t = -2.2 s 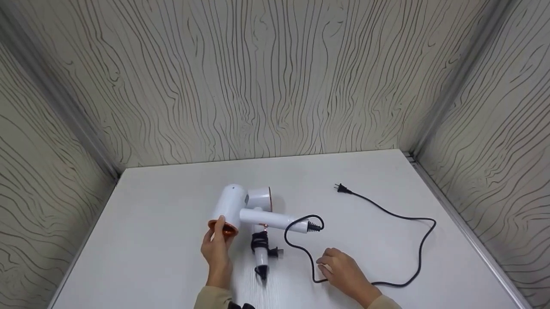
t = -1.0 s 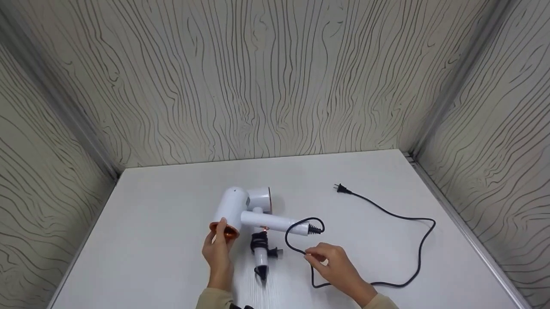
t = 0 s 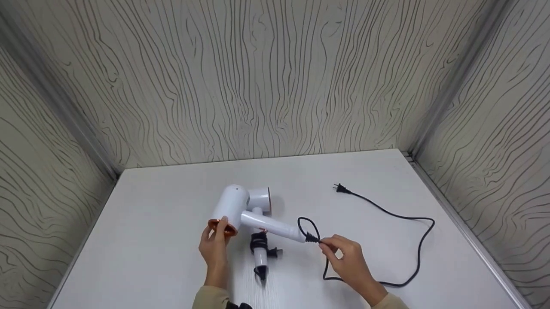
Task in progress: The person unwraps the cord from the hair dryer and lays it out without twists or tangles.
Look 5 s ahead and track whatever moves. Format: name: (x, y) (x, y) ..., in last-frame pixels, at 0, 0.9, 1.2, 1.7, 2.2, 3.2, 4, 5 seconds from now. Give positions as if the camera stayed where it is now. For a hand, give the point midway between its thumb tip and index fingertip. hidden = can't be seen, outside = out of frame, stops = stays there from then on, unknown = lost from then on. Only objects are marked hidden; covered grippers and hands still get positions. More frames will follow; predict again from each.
white hair dryer with orange ring and black cord: (245, 218) (262, 217) (269, 219) (282, 220) (291, 220) (301, 219) (306, 223) (307, 222)
left hand: (225, 227) (240, 215) (249, 213) (267, 210) (279, 207) (293, 203) (297, 208) (300, 213)
right hand: (326, 253) (350, 246) (355, 250) (355, 257) (358, 259) (382, 248) stops

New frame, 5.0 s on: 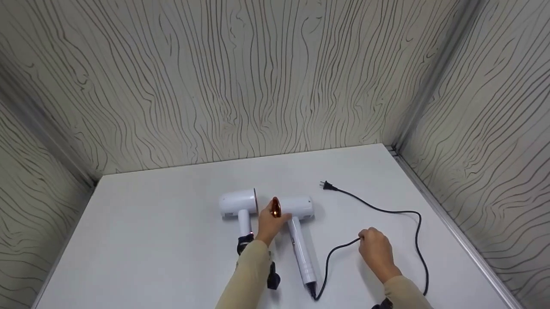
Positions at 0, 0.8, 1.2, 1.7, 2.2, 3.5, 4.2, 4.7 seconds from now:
left hand: (288, 213) (294, 213) (293, 212) (295, 227) (301, 261) (303, 288) (301, 288) (295, 283)
right hand: (368, 245) (369, 241) (367, 241) (363, 245) (374, 252) (360, 239) (362, 242) (406, 242)

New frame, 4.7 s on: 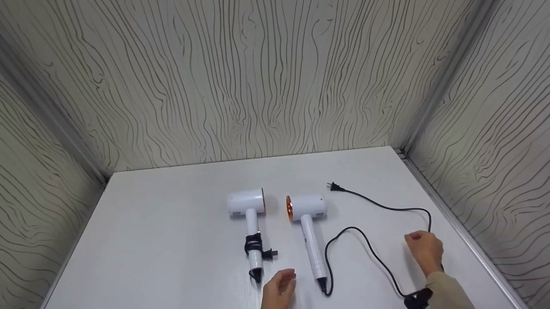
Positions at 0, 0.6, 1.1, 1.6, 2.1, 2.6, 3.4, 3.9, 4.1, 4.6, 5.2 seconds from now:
left hand: (302, 283) (282, 272) (258, 266) (258, 266) (259, 260) (258, 254) stops
right hand: (415, 245) (436, 251) (420, 247) (399, 239) (389, 237) (391, 238) (362, 228) (342, 210) (342, 206) (335, 196) (334, 195)

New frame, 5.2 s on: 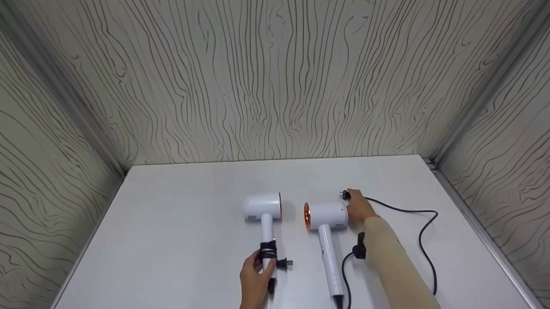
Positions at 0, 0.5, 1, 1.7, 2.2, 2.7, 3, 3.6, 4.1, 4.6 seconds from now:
left hand: (274, 262) (274, 263) (273, 263) (273, 263) (273, 263) (273, 263) (273, 263) (264, 262) (255, 266) (251, 271)
right hand: (355, 205) (358, 222) (359, 238) (359, 250) (357, 248) (344, 255) (321, 263) (296, 267) (283, 268) (278, 272)

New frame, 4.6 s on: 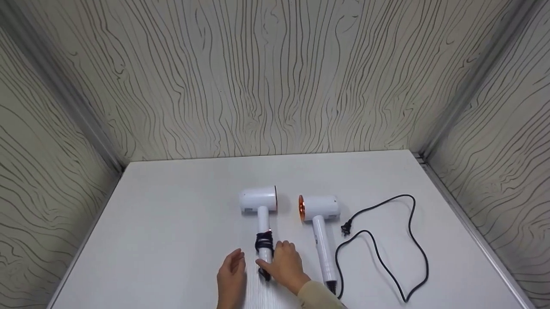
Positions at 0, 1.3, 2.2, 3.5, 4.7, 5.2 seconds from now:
white hair dryer with dark end and black cord: (263, 216) (265, 215) (269, 215) (266, 226) (256, 231) (248, 222)
left hand: (248, 260) (245, 257) (244, 246) (239, 220) (230, 230) (223, 230)
right hand: (274, 260) (273, 263) (279, 262) (292, 281) (299, 271) (295, 262)

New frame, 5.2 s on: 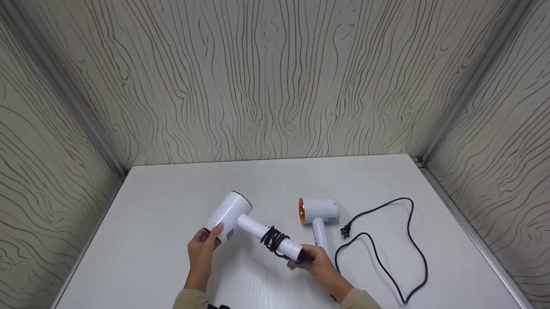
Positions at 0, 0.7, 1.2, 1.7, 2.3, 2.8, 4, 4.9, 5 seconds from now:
white hair dryer with dark end and black cord: (248, 224) (243, 230) (243, 231) (245, 236) (241, 236) (228, 220) (227, 202) stops
left hand: (224, 232) (216, 237) (215, 237) (216, 236) (214, 237) (201, 233) (202, 221) stops
right hand: (294, 264) (284, 273) (294, 251) (306, 232) (318, 226) (311, 238) (292, 268) stops

